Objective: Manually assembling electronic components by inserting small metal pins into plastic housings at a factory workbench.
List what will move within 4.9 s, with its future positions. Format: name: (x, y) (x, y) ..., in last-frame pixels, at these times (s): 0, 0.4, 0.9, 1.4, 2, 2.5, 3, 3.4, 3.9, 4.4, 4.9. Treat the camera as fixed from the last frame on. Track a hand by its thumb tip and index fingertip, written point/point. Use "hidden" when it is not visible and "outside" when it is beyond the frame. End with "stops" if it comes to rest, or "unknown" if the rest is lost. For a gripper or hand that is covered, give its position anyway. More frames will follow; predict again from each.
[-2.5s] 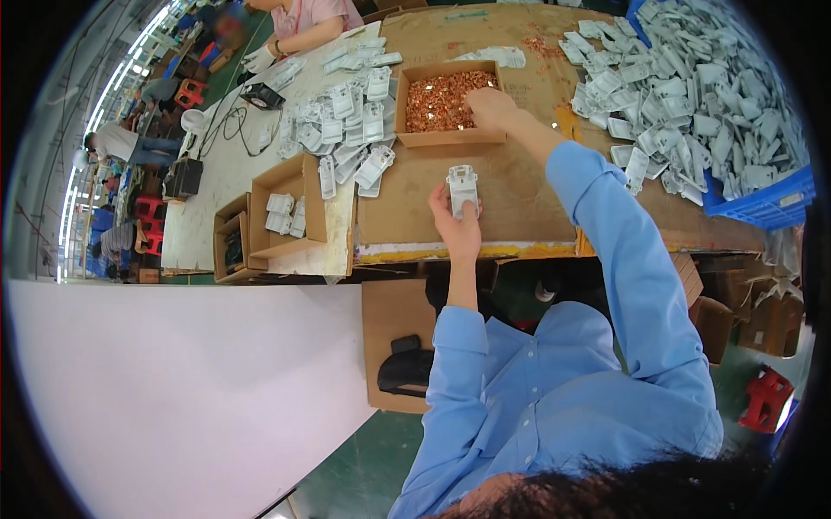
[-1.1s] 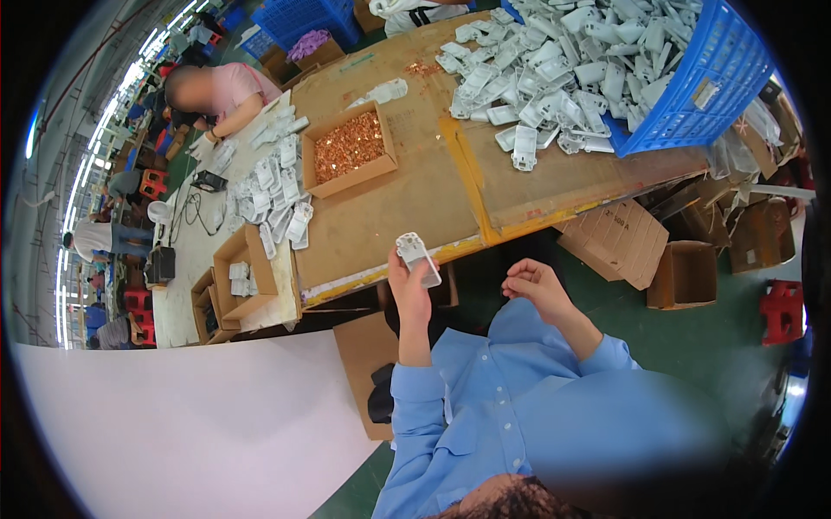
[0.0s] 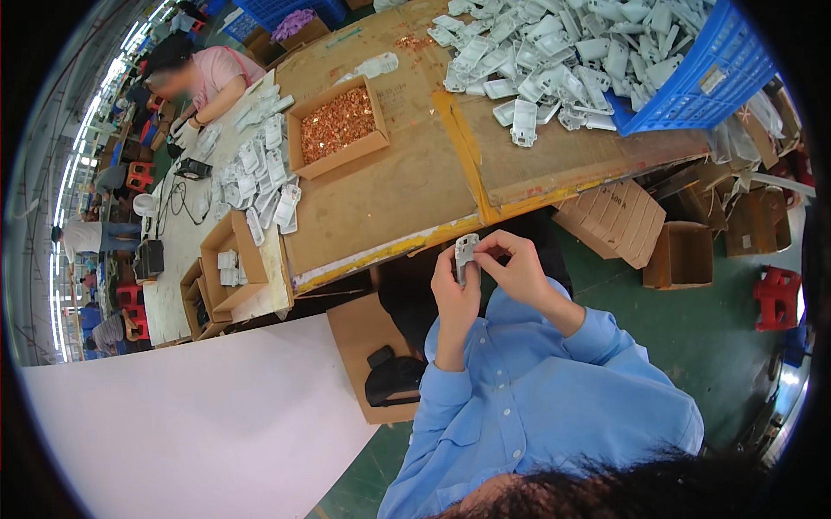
left hand: (471, 259)/(463, 248) (476, 264)/(469, 251) (476, 271)/(472, 253) (465, 265)/(472, 250) (469, 257)/(475, 251) (468, 256)/(475, 251) stops
right hand: (479, 258)/(478, 252) (478, 259)/(477, 252) (475, 261)/(484, 236) (479, 257)/(484, 241) (478, 254)/(484, 245) stops

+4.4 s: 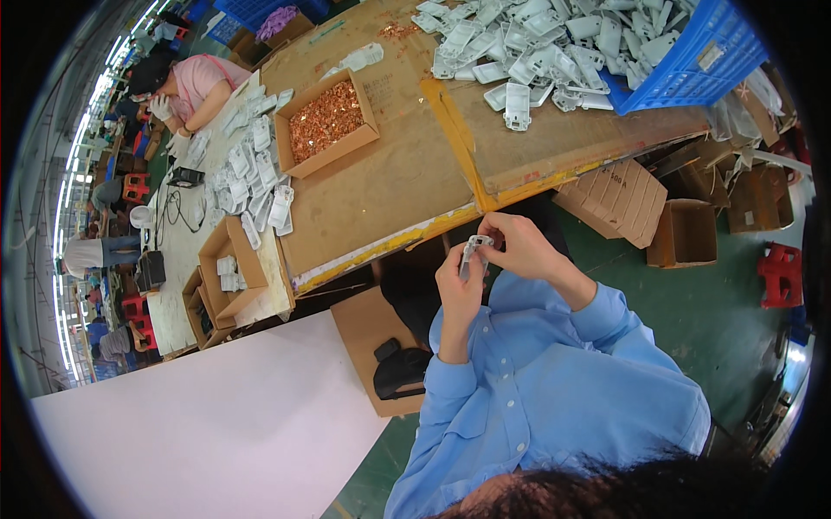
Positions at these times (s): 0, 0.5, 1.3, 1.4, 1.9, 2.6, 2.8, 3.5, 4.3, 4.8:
white plastic housing: (474, 253) (474, 254) (378, 204) (330, 199) (280, 211) (278, 206) hidden hidden hidden hidden
white plastic housing: (517, 106) (517, 106) (517, 106) (517, 106) (517, 106) (517, 106) (517, 106) (517, 105) (425, 155) (372, 196)
left hand: (477, 252)/(479, 246) (475, 253)/(477, 247) (369, 224)/(370, 225) (327, 217)/(329, 219) (248, 199)/(245, 204) (278, 210)/(258, 214) (338, 192)/(323, 188) (384, 187)/(380, 182) (404, 188)/(379, 176) (400, 185)/(380, 175)
right hand: (483, 249)/(488, 238) (481, 251)/(486, 240) (463, 169)/(469, 165) (466, 165)/(472, 162) (463, 171)/(469, 170) (463, 171)/(469, 170) (466, 169)/(472, 168) (513, 134)/(520, 130) (433, 165)/(439, 166) (345, 161)/(364, 165)

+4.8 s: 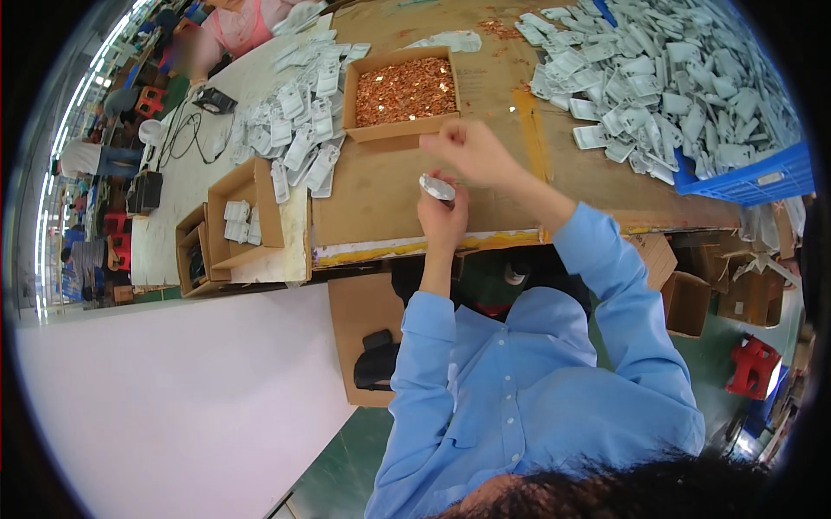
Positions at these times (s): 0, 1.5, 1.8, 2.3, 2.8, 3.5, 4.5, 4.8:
white plastic housing: (438, 188) (438, 188) (438, 186) (427, 183) (489, 229) (532, 273) (537, 282) (538, 285)
small copper pin: hidden hidden hidden (497, 165) (545, 229) (522, 252) hidden hidden
left hand: (463, 186)/(445, 168) (463, 189)/(447, 175) (462, 188)/(446, 174) (453, 182)/(436, 168) (476, 225)/(477, 204) (504, 261)/(516, 239) (516, 265)/(523, 261) (518, 268)/(522, 263)
right hand: (426, 143)/(441, 154) (402, 102)/(407, 92) (406, 91)/(414, 86) (497, 164)/(496, 164) (548, 232)/(544, 230) (529, 259)/(528, 255) (534, 265)/(542, 252) (534, 266)/(543, 255)

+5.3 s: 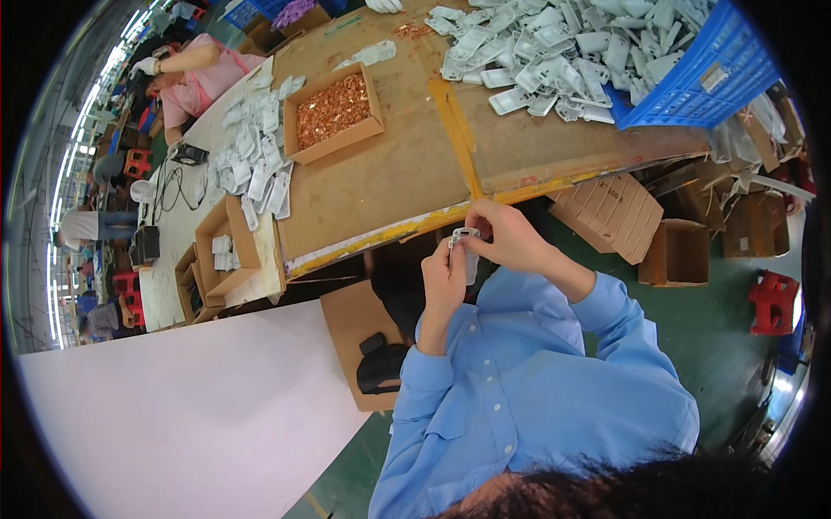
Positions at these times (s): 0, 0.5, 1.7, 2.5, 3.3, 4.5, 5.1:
white plastic housing: (465, 253) (466, 253) (463, 255) (444, 250) (249, 173) hidden hidden
white plastic housing: hidden hidden hidden hidden hidden (593, 72) (385, 180)
left hand: (459, 244)/(466, 239) (464, 246)/(469, 238) (461, 249)/(465, 242) (438, 242)/(444, 242) (253, 182)/(253, 185) (373, 184)/(367, 179) (377, 184)/(380, 179)
right hand: (469, 240)/(476, 227) (472, 240)/(475, 226) (466, 242)/(469, 230) (450, 236)/(449, 224) (489, 154)/(493, 152) (594, 82)/(600, 83) (399, 191)/(405, 187)

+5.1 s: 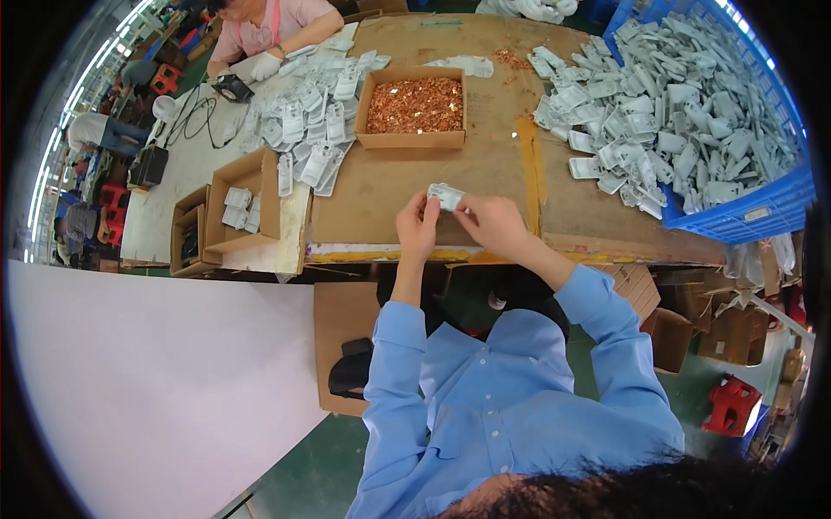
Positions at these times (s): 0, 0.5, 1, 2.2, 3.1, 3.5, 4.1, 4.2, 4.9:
white plastic housing: (447, 197) (442, 217) (445, 220) (447, 220) (444, 219) (434, 219) (427, 217) stops
left hand: (436, 198)/(438, 193) (433, 196)/(434, 200) (438, 199)/(437, 204) (438, 200)/(436, 205) (433, 201)/(432, 204) (425, 196)/(424, 199) (420, 193)/(419, 198) stops
right hand: (461, 215)/(466, 213) (428, 114)/(426, 110) (418, 109)/(415, 110) (421, 110)/(417, 106) (474, 154)/(475, 151) (501, 192)/(502, 190) (494, 191)/(493, 187) (494, 190)/(492, 187) (496, 180)/(497, 178)

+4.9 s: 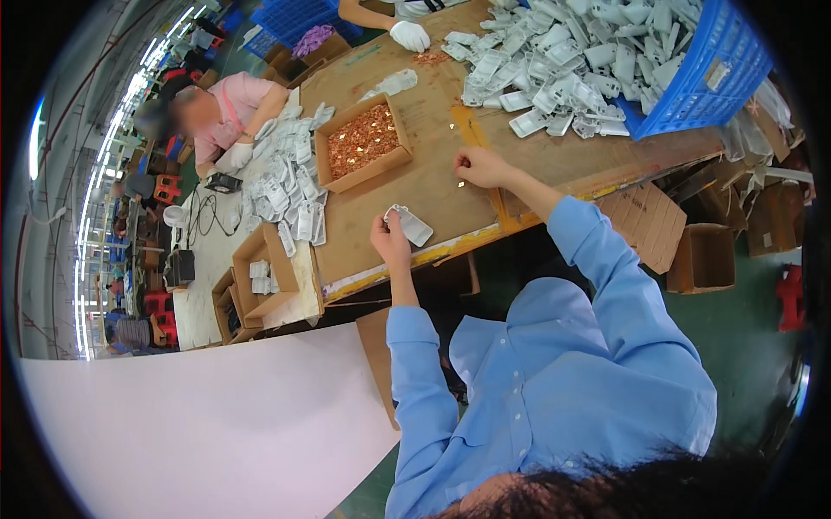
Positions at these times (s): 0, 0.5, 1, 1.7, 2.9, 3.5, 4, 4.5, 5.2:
white plastic housing: (410, 226) (460, 257) (510, 271) (513, 273) (518, 276) stops
small copper pin: (458, 165) (480, 245) (510, 259) (508, 263) hidden hidden hidden hidden hidden
left hand: (392, 210)/(397, 213) (436, 234)/(455, 233) (489, 257)/(507, 251) (491, 267)/(507, 255) (511, 271)/(516, 264) (514, 274)/(519, 266) stops
right hand: (458, 172)/(459, 170) (487, 247)/(488, 245) (517, 267)/(518, 261) (514, 266)/(516, 260) (519, 267)/(525, 259) (523, 271)/(531, 264) stops

